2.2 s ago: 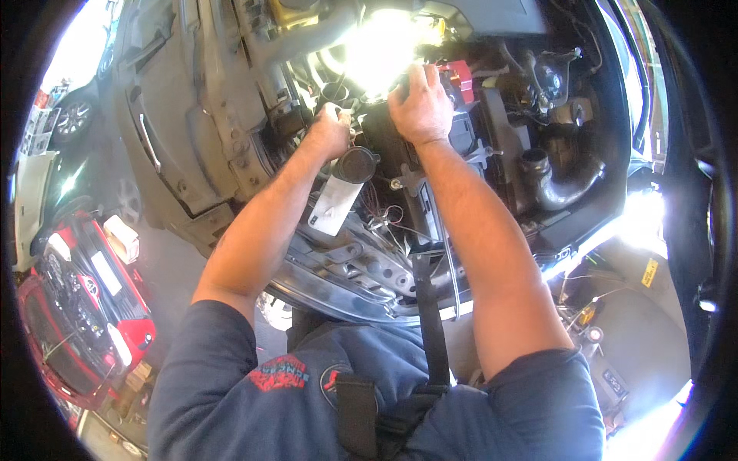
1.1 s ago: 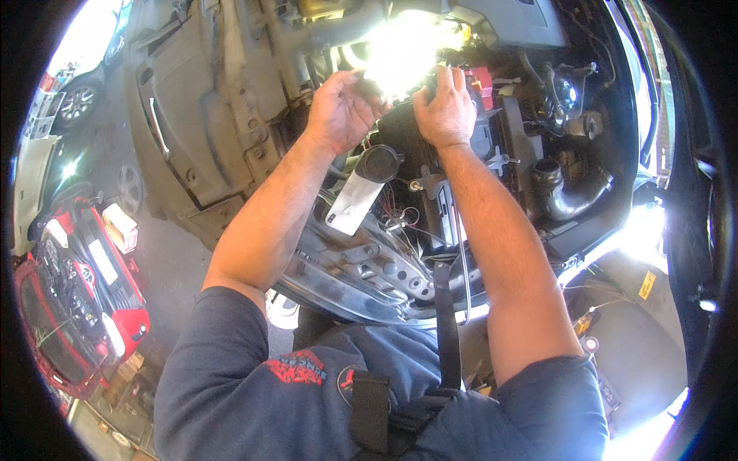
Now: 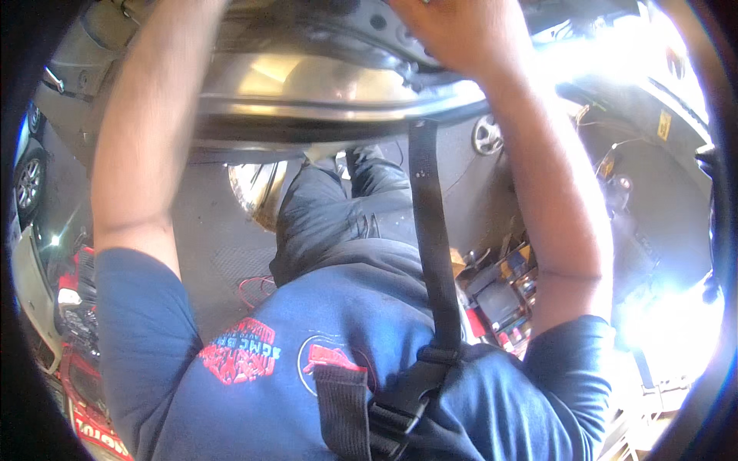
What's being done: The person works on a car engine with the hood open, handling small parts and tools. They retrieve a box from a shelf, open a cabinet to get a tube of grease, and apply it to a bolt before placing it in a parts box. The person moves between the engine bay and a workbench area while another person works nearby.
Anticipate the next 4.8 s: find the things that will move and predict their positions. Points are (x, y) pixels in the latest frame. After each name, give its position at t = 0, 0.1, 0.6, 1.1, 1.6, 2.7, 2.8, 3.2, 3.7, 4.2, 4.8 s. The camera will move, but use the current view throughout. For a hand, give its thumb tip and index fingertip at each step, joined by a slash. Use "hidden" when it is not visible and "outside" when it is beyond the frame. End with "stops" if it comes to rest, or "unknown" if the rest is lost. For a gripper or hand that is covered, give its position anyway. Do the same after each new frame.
dark hex bolt: hidden hidden hidden hidden (314, 14) (454, 212) (454, 221) (479, 257) (502, 261) (503, 243) (464, 220)
right hand: outside (419, 31)/(422, 2) (420, 51)/(431, 54) (402, 33)/outside (414, 61)/(413, 37) (439, 215)/(443, 210) (448, 218)/(453, 212) (470, 268)/(470, 263) (491, 279)/(491, 275) (503, 248)/(502, 242) (463, 224)/(465, 219)

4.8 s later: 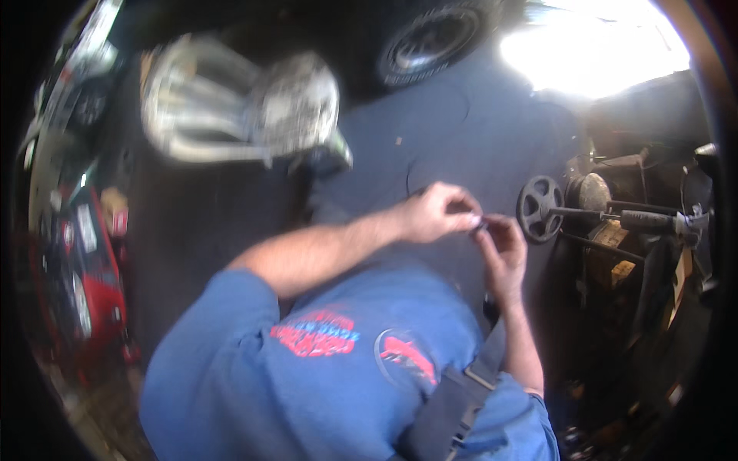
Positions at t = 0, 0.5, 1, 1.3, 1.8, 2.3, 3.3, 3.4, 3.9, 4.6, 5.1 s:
dark hex bolt: (481, 224) (404, 92) (481, 250) (490, 343) (563, 350) (585, 379) (535, 260) (554, 293) (576, 335) (636, 306) hidden
left hand: (470, 221)/(472, 217) (398, 88)/(406, 97) (479, 253)/(481, 246) (484, 347)/(489, 340) (558, 355)/(559, 348) (592, 376)/(578, 372) (541, 252)/(523, 257) (555, 287)/(547, 279) (588, 330)/(583, 328) (646, 305)/(639, 304) (673, 266)/(663, 258)
right hand: (479, 234)/(484, 221) (402, 95)/(415, 90) (480, 268)/(486, 259) (494, 352)/(494, 347) (562, 361)/(562, 355) (582, 382)/(588, 375) (539, 275)/(548, 258) (553, 309)/(564, 296) (576, 374)/(584, 364) (525, 412)/(522, 411) (619, 368)/(617, 366)

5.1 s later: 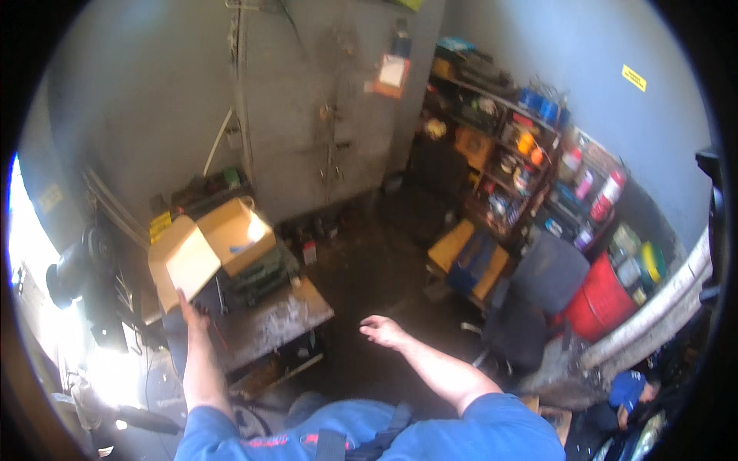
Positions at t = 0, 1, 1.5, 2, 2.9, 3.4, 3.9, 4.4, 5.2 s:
tan cardboard box with lid: (216, 247) (235, 239) (266, 229) (373, 197) (451, 123) (464, 50) (448, 43) stops
left hand: (177, 289)/(190, 295) (211, 267)/(211, 282) (245, 267)/(248, 271) (351, 221)/(351, 226) (343, 133)/(334, 137) (306, 185)/(305, 193) (325, 210)/(329, 218) (310, 196)/(313, 205) (313, 207)/(314, 211)
right hand: (361, 330)/(361, 325) (261, 229)/(264, 243) (284, 230)/(288, 239) (398, 206)/(397, 214) (464, 136)/(461, 141) (463, 54)/(475, 63) (443, 46)/(457, 47) (458, 47)/(468, 53) (454, 42)/(462, 44)

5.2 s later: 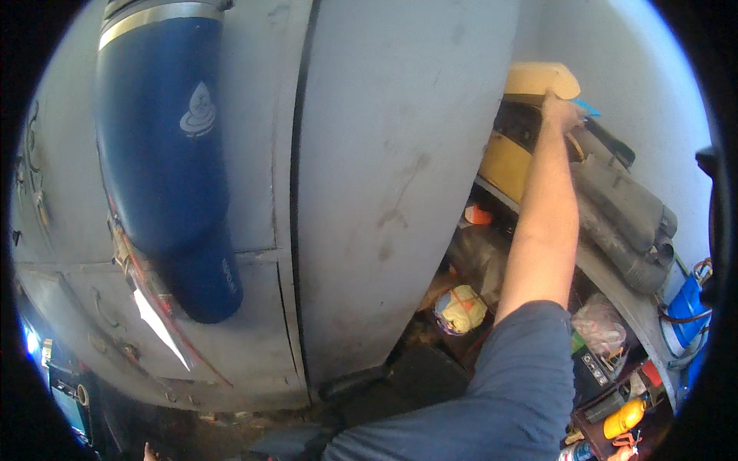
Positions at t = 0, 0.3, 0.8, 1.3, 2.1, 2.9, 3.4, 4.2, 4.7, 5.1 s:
dark hex bolt: hidden hidden hidden hidden hidden hidden hidden (138, 408) (107, 352) (87, 360)
grey metal cabinet door: (58, 313) (58, 313) (58, 313) (58, 313) (58, 313) (88, 313) (78, 336) hidden hidden hidden
shiny silver bolt: hidden hidden hidden hidden hidden hidden hidden hidden (153, 262) (104, 348)
left hand: (146, 444)/(155, 443) (146, 446)/(155, 445) (144, 449)/(151, 450) (145, 454)/(152, 457) (103, 404)/(104, 403) (119, 350)/(122, 329) (88, 414)/(91, 393) (136, 411)/(139, 399) (102, 353)/(109, 345) (84, 363)/(87, 352)
right hand: (553, 90)/(572, 99) (526, 90)/(529, 75) (517, 96)/(516, 89) (502, 111)/(500, 98) (471, 332)/(459, 343) (164, 435)/(170, 422) (158, 431)/(162, 414) (134, 303)/(141, 291) (155, 275)/(162, 270) (102, 348)/(105, 337)

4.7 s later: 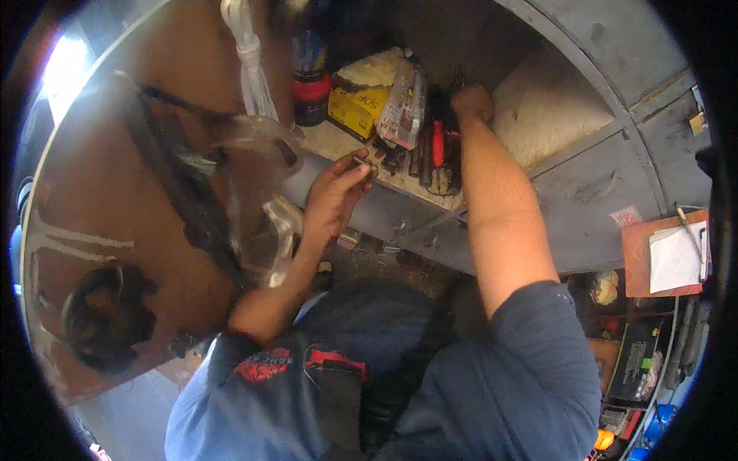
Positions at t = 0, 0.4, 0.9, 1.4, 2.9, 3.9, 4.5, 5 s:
dark hex bolt: (364, 165) (410, 196) (519, 336) (480, 327) hidden outside outside hidden
grey metal cabinet door: (150, 207) (150, 207) (150, 207) (150, 207) (304, 187) (404, 402) stops
shiny silver bolt: (459, 78) (467, 187) (538, 311) (485, 313) hidden hidden hidden hidden
left hand: (362, 166)/(363, 154) (412, 205)/(405, 179) (519, 347)/(517, 322) (480, 336)/(472, 314) (365, 337)/(353, 303) outside unknown
right hand: (458, 93)/(465, 92) (475, 189)/(476, 170) (547, 317)/(546, 293) (487, 318)/(478, 294) (421, 294)/(415, 278) outside/(254, 459) unknown

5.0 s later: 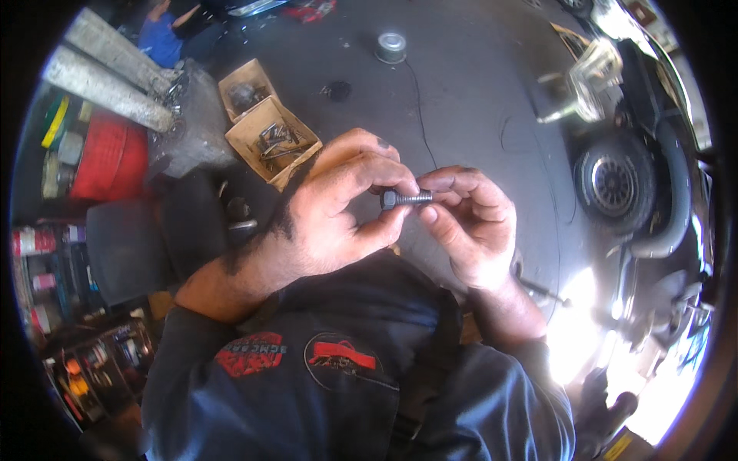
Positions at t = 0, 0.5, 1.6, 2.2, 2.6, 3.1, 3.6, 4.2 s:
dark hex bolt: (406, 199) (347, 1) (231, 27) (177, 114) (176, 76) (180, 22) outside outside
dark metal nut: hidden hidden hidden hidden hidden (178, 21) outside outside
left hand: (398, 205)/(410, 187) (346, 4)/outside (232, 26)/(233, 28) (183, 102)/(187, 106) (181, 125)/(176, 130) (172, 23)/(182, 23) outside outside
right hand: (425, 217)/(428, 183) (361, 4)/outside outside (209, 27)/(206, 30) (218, 28)/(214, 32) (185, 17)/(178, 18) outside outside

